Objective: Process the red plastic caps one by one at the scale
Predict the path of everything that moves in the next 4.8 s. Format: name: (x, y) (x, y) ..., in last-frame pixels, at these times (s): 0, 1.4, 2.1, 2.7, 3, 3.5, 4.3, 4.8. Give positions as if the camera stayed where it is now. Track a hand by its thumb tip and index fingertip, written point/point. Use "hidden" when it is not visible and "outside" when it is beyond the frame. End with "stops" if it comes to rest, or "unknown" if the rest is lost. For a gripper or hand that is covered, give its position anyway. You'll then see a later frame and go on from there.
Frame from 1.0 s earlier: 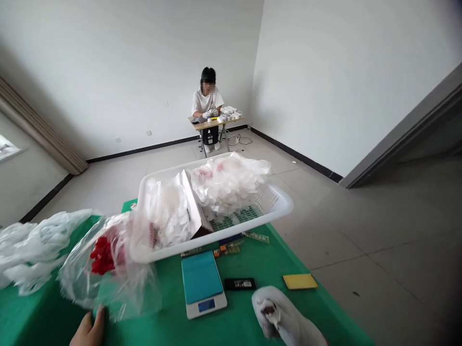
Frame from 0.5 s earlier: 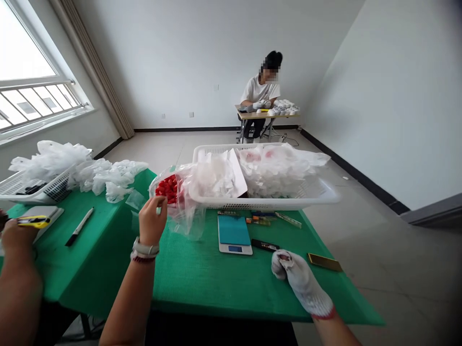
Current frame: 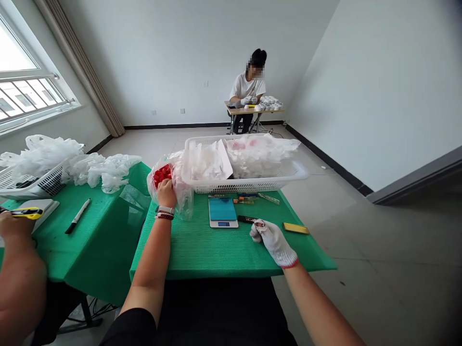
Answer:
flat black lighter: (248, 220) (248, 220) (248, 220) (248, 220) (248, 220) (248, 220) (247, 224) (238, 204)
left hand: (173, 185)/(176, 184) (226, 214)/(232, 212) (215, 203)/(217, 203) (213, 203)/(215, 204) (221, 215)/(223, 214) (223, 221)/(225, 216) (220, 216)/(223, 212) (223, 221)/(223, 215)
right hand: (257, 222)/(256, 234) (264, 219)/(259, 228) (267, 217)/(261, 227) (265, 219)/(257, 217) (259, 228)/(253, 224) (248, 229)/(246, 220) (250, 228)/(250, 222) (240, 207)/(236, 204)

